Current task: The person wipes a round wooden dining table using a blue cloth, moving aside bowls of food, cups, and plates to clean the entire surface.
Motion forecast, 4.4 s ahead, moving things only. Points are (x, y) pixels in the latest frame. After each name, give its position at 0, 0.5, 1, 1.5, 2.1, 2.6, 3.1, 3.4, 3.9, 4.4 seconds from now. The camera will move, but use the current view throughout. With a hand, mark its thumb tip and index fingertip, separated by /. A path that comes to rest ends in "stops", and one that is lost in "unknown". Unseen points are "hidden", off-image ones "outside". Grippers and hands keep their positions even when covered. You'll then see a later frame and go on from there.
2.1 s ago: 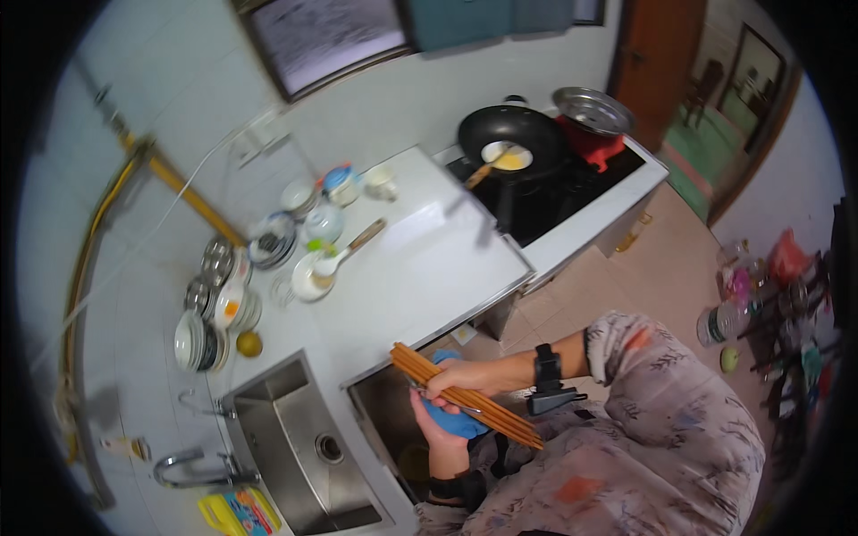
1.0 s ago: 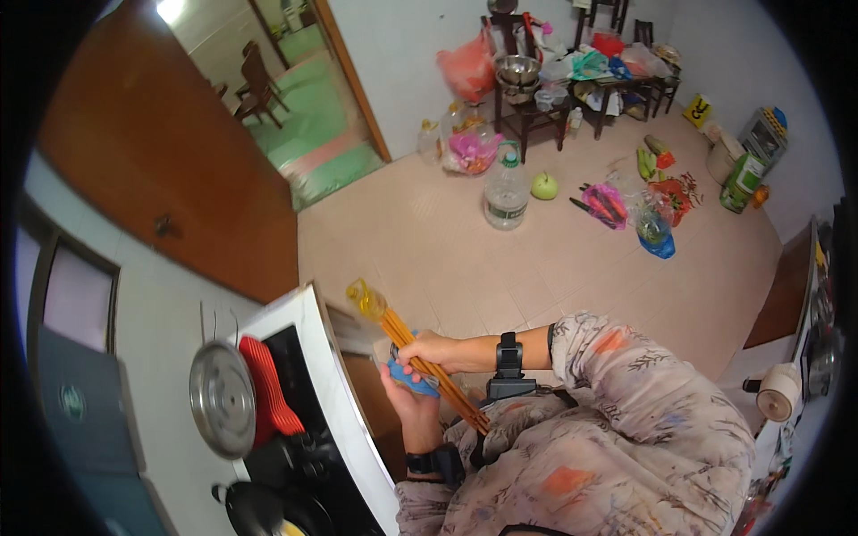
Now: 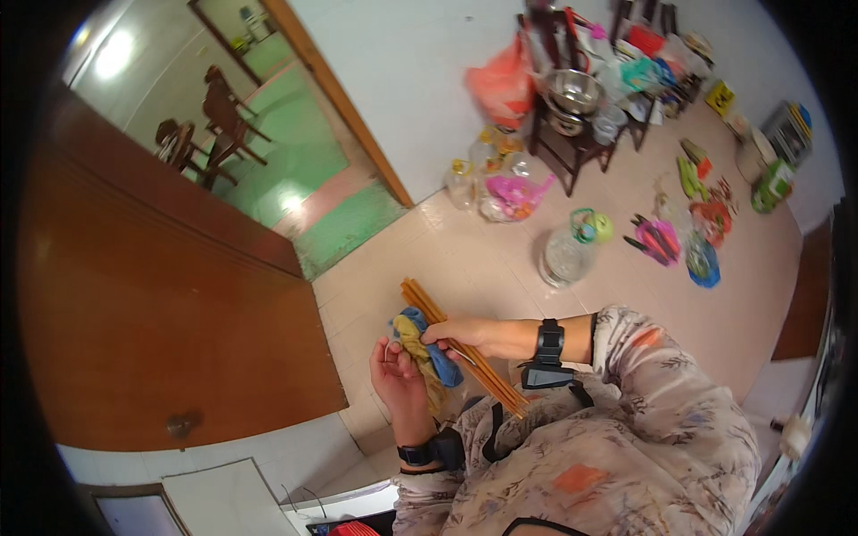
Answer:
bundle of wooden chopsticks: (464, 348) (333, 229) (291, 175) (257, 149) (235, 136) (213, 120) (198, 129) (182, 145) (167, 184) (142, 184)
blue cloth: (432, 348) (324, 251) (290, 200) (253, 167) (228, 156) (198, 136) (188, 149) (175, 168) (158, 196) (142, 209)
yellow rag: (420, 359) (327, 251) (283, 191) hidden hidden hidden hidden hidden hidden hidden
small metal spoon: (460, 350) (318, 222) (277, 169) (246, 147) (220, 153) (190, 136) (179, 152) (163, 175) (146, 207) (131, 219)
left hand: (376, 348)/(388, 338) (304, 243)/(319, 230) (289, 179)/(297, 185) (251, 151)/(257, 152) (224, 150)/(231, 152) (191, 134)/(204, 131) (183, 148)/(191, 148) (170, 169)/(175, 166) (152, 204)/(153, 199) (136, 214)/(139, 212)
right hand: (422, 339)/(433, 342) (309, 220)/(314, 223) (276, 172)/(280, 171) (244, 146)/(248, 149) (227, 136)/(230, 137) (203, 129)/(206, 132) (187, 139)/(191, 142) (169, 157)/(174, 160) (161, 188)/(158, 195) (137, 190)/(136, 192)

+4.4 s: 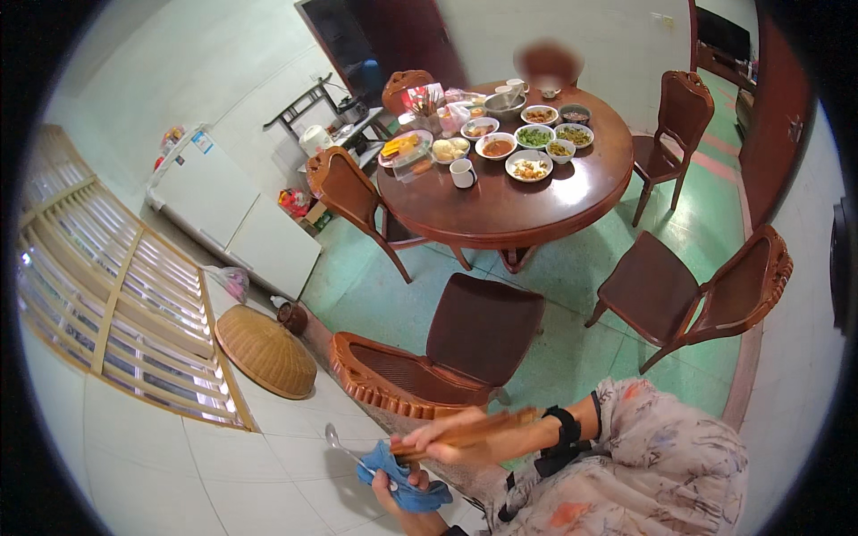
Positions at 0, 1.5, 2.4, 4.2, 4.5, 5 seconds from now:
bundle of wooden chopsticks: (464, 433) (515, 338) (332, 289) (343, 140) (352, 130) (398, 83)
blue cloth: (402, 478) (312, 299) (376, 297) (350, 178) (352, 165) (345, 166)
yellow rag: hidden hidden (371, 278) (343, 175) (346, 162) (337, 162)
small metal spoon: (346, 449) (294, 277) (386, 269) (352, 166) (354, 154) (346, 155)
left hand: (370, 468)/(386, 446) (300, 283)/(310, 284) (376, 281)/(393, 294) (352, 172)/(357, 173) (353, 160)/(361, 160) (345, 159)/(354, 162)
right hand: (432, 451)/(417, 448) (537, 335)/(532, 332) (342, 300)/(342, 293) (347, 148)/(348, 148) (360, 133)/(358, 136) (398, 76)/(401, 78)

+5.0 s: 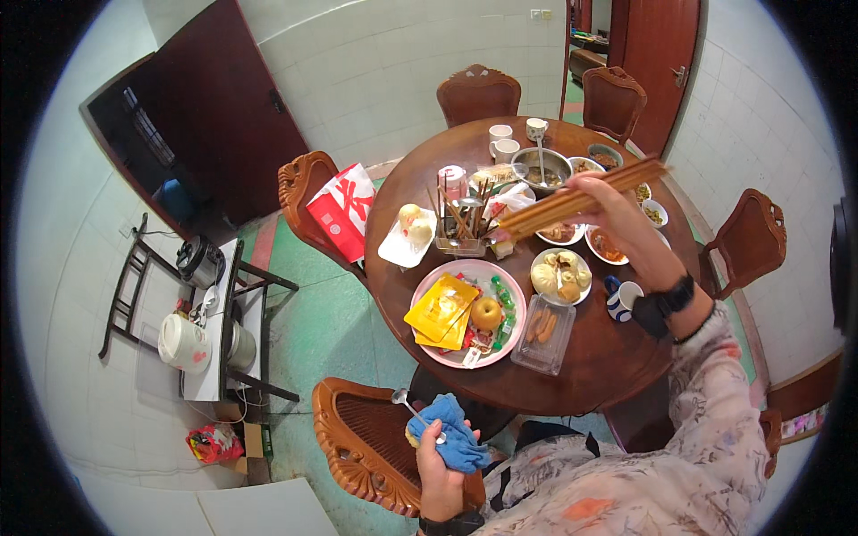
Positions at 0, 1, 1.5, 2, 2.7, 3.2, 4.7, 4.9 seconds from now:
bundle of wooden chopsticks: (579, 200) (437, 222) (440, 212) stops
blue cloth: (450, 433) (432, 421) (440, 415) (441, 420) (487, 412) (483, 411) (473, 423) (490, 419)
yellow rag: (412, 437) (395, 428) (402, 419) (405, 428) (453, 407) (454, 404) (440, 415) (463, 420)
small metal spoon: (413, 410) (391, 403) (399, 395) (400, 401) (465, 374) (482, 220) (481, 215) hidden
left hand: (437, 423)/(445, 412) (413, 412)/(422, 405) (422, 405)/(432, 398) (424, 413)/(433, 405) (489, 408)/(490, 394) (488, 402)/(488, 393) (456, 411)/(474, 401) (466, 414)/(488, 398)
right hand: (582, 181)/(570, 185) (423, 225)/(429, 219) (424, 209)/(427, 199) (435, 213)/(429, 193) (456, 338)/(458, 349) (484, 218)/(484, 219) (495, 217)/(491, 214) (526, 331)/(515, 316)

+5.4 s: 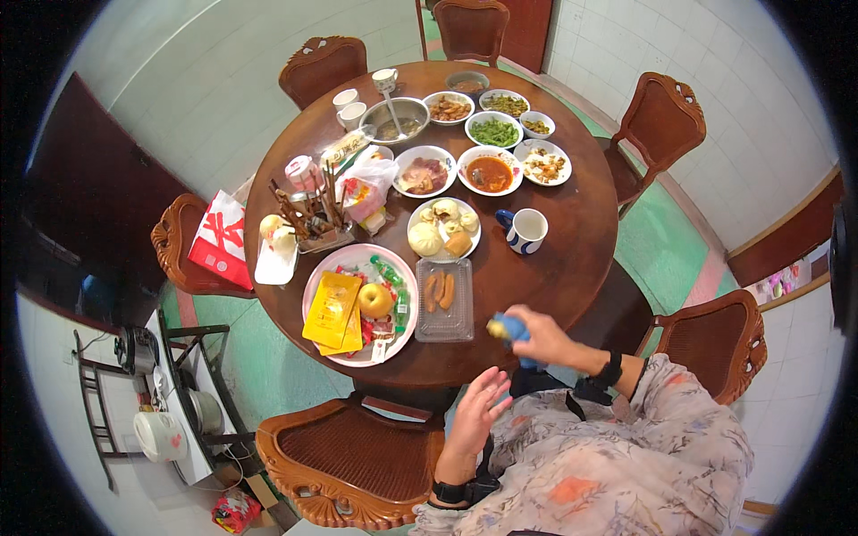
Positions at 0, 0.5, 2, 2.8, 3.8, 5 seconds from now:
blue cloth: (517, 338) (535, 275) (501, 251) (532, 312) (602, 375) (704, 397)
yellow rag: (496, 328) (518, 281) hidden hidden (599, 345) (710, 392)
white and blue mug: (526, 230) (526, 230) (511, 284) (503, 265) stops
left hand: (487, 385)/(494, 371) (505, 256)/(503, 252) (505, 320)/(497, 317) (490, 323)/(480, 316) (609, 365)/(603, 360) (714, 388)/(695, 380)
right hand: (513, 346)/(506, 318) (548, 299)/(535, 274) (522, 266)/(499, 260) (540, 330)/(526, 314) (793, 424)/(794, 418) unknown

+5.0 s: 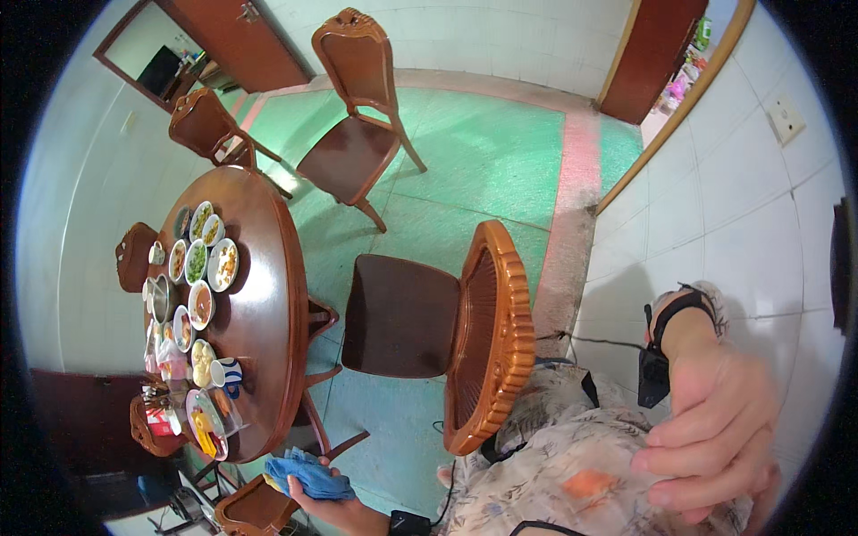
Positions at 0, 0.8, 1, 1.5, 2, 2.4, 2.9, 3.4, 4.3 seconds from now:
blue cloth: (308, 477) (401, 497) (428, 479) (440, 422) (386, 178) (300, 217) (284, 281) (275, 245) (236, 188)
yellow rag: (273, 482) hidden hidden hidden (356, 200) (284, 238) (273, 290) (269, 249) (232, 190)
left hand: (286, 477)/(289, 460) (380, 525)/(360, 495) (406, 506)/(387, 481) (443, 453)/(413, 432) (365, 200)/(364, 191) (294, 224)/(289, 233) (288, 274)/(272, 295) (280, 230)/(267, 254) (239, 180)/(230, 198)
right hand: (686, 529)/outside (527, 114)/(509, 100) (438, 138)/(405, 132) (310, 62)/(292, 64) (255, 42)/(250, 49) (199, 75)/(196, 83) (169, 106)/(168, 114) (152, 127)/(152, 134) (205, 168)/(204, 172)

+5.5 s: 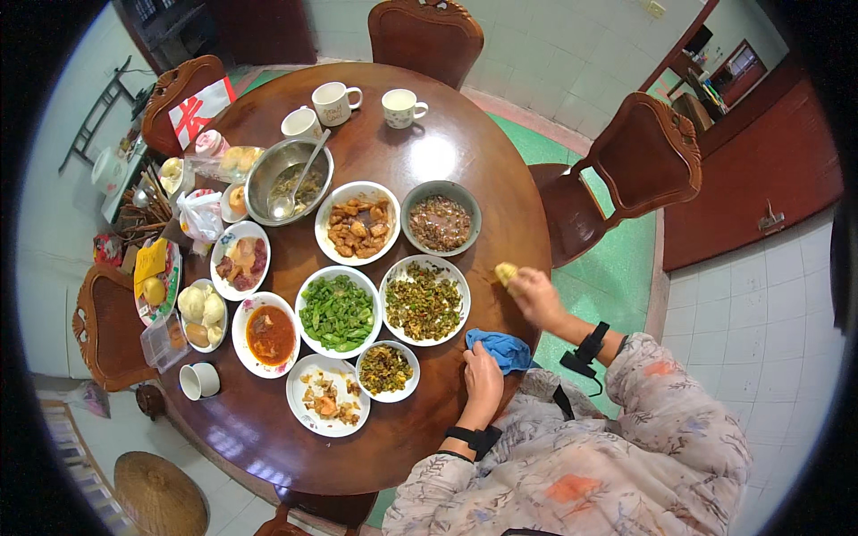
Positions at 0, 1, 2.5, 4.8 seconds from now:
blue cloth: (499, 350) (491, 272) (409, 291) (432, 406)
yellow rag: (507, 275) (497, 247) (427, 270) (426, 378)
wide white dish of chopped green beans: (425, 300) (425, 300) (456, 398) (434, 305)
small white bowl of pickled greens: (387, 371) (387, 371) (387, 371) (386, 436)
left hand: (492, 358)/(478, 343) (500, 293)/(485, 279) (454, 445)/(435, 436) (403, 449)/(385, 443)
right hand: (516, 293)/(510, 280) (508, 284)/(492, 260) (429, 302)/(414, 277) (447, 392)/(436, 391)

